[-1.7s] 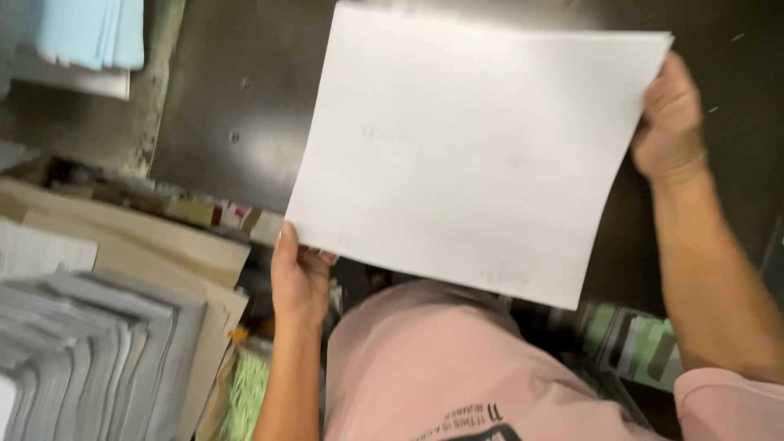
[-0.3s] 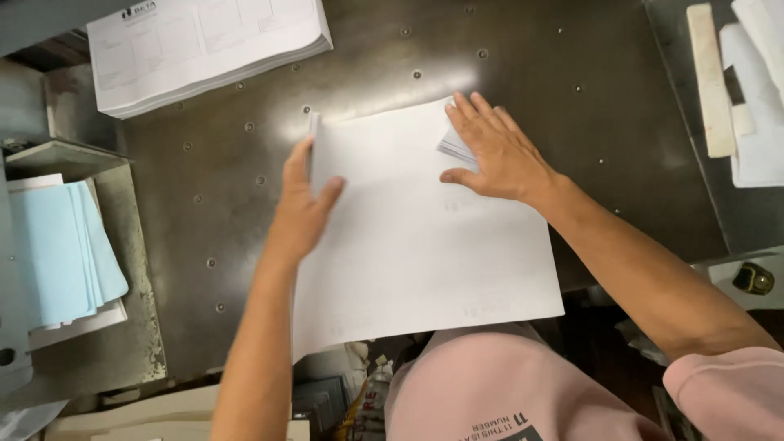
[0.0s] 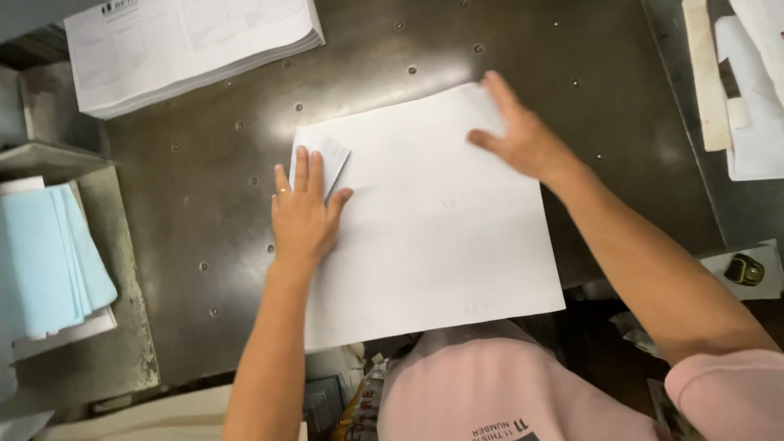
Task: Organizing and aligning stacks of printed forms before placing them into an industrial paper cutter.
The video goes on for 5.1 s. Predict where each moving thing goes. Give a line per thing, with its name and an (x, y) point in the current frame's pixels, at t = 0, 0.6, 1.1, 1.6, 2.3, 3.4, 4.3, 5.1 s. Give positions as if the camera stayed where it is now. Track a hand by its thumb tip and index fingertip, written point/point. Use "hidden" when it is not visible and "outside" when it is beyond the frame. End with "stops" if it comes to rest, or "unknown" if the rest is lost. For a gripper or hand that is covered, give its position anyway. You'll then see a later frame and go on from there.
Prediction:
stack of white printed forms: (419, 218) (406, 203) (412, 218) (422, 215) (421, 253) (423, 305) outside (317, 304)
left hand: (352, 189)/(314, 151) (295, 302)/(298, 304) (299, 312)/(291, 306) (288, 348)/(293, 328) (317, 306)/(308, 285) outside/(186, 418) outside (147, 250)/(158, 247)
right hand: (466, 144)/(490, 78) (498, 121)/(504, 88) (488, 119)/(502, 110) (502, 98)/(499, 100) (514, 151)/(510, 134) (710, 210)/(674, 144) (668, 323)/(677, 224) (442, 299)/(434, 276)

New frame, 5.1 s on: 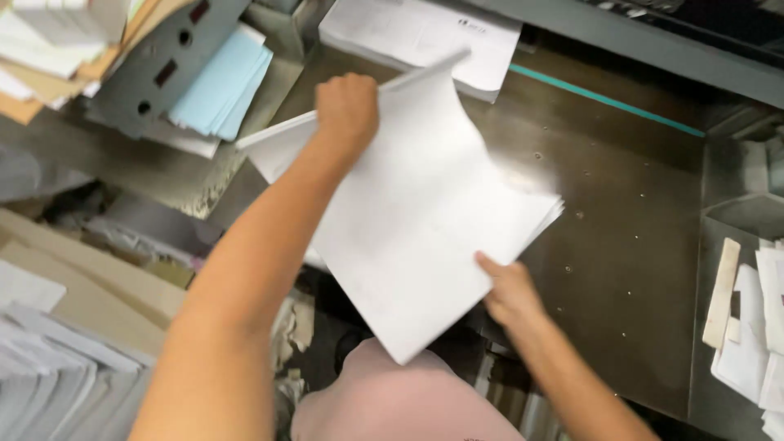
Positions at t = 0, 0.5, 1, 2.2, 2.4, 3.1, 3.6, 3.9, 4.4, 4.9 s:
stack of white printed forms: (404, 202) (343, 246) (361, 249) (349, 222) (313, 146) (332, 155) (329, 174) (351, 152) (535, 102) (476, 221)
left hand: (360, 98)/(362, 103) (252, 354)/(291, 338) (319, 348)/(279, 314) (230, 240)/(241, 234) (188, 243)/(204, 221) (191, 227)/(179, 207) (216, 252)/(178, 223) (248, 238)/(240, 227) (420, 130)/(427, 96) (449, 293)/(458, 265)
right hand: (480, 254)/(477, 247) (422, 295)/(413, 293) (473, 222)/(453, 246) (412, 158)/(402, 157) (436, 127)/(418, 116) (459, 101)/(440, 76) (434, 137)/(420, 121) (452, 154)/(443, 139) (546, 139)/(523, 133) (562, 228)/(557, 215)

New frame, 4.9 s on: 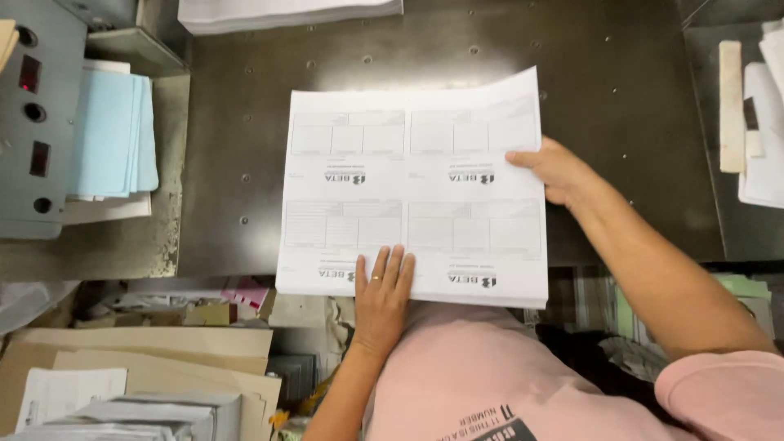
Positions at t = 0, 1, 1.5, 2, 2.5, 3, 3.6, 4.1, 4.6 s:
stack of white printed forms: (413, 194) (427, 206) (388, 168) (369, 199) (368, 219) (351, 171) (346, 239) stops
left hand: (413, 284)/(409, 254) (323, 168)/(318, 173) (198, 265)/(190, 226) (181, 271)/(170, 250) (213, 301)/(198, 282) (211, 100)/(203, 78) (274, 335)/(270, 344) (333, 343)/(302, 319) (254, 288)/(263, 291)
right hand: (508, 157)/(501, 141) (501, 158)/(512, 145) (573, 128)/(579, 69) (584, 100)/(584, 68) (564, 138)/(570, 93) (456, 226)/(450, 210) (431, 270)/(423, 264) (480, 149)/(452, 192) (409, 197)/(402, 185)

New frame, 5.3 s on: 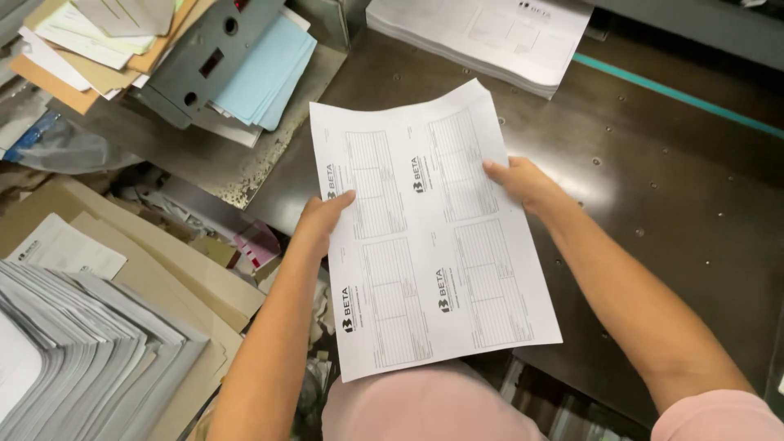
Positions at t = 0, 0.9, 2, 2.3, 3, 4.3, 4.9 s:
stack of white printed forms: (429, 233) (499, 171) (484, 213) (497, 190) (438, 253) (425, 255) (455, 61)
left hand: (351, 194)/(351, 196) (311, 222)/(305, 196) (323, 257)/(313, 225) (338, 225)/(330, 195) (437, 177)/(441, 142) (312, 281)/(325, 243) (363, 71)/(380, 47)
right hand: (484, 163)/(482, 172) (719, 191)/(678, 135) (648, 248)/(659, 190) (604, 252)/(620, 233) (472, 326)/(470, 315) (487, 339)/(499, 318) (492, 155)/(510, 142)

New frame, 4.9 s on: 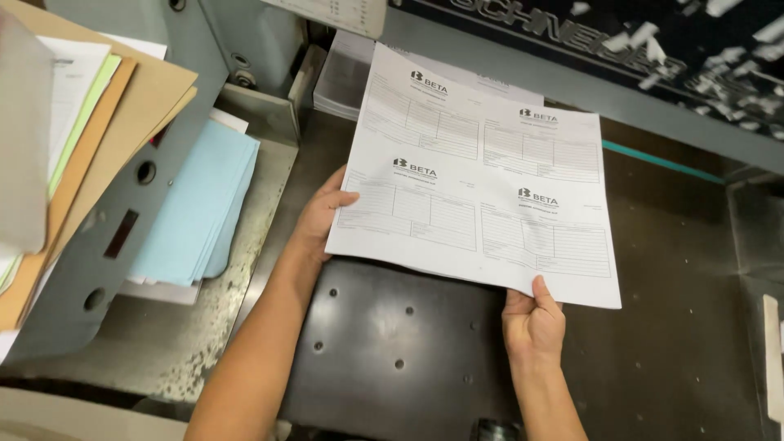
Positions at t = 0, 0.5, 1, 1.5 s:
stack of white printed forms: (475, 178) (445, 126) (451, 129) (442, 126)
left hand: (354, 197)/(365, 164) (327, 130)/(367, 109) (369, 131)/(382, 132) (411, 112)/(395, 125)
right hand: (543, 277)/(548, 256) (509, 175)/(509, 165) (511, 163)/(512, 154) (506, 159)/(501, 157)

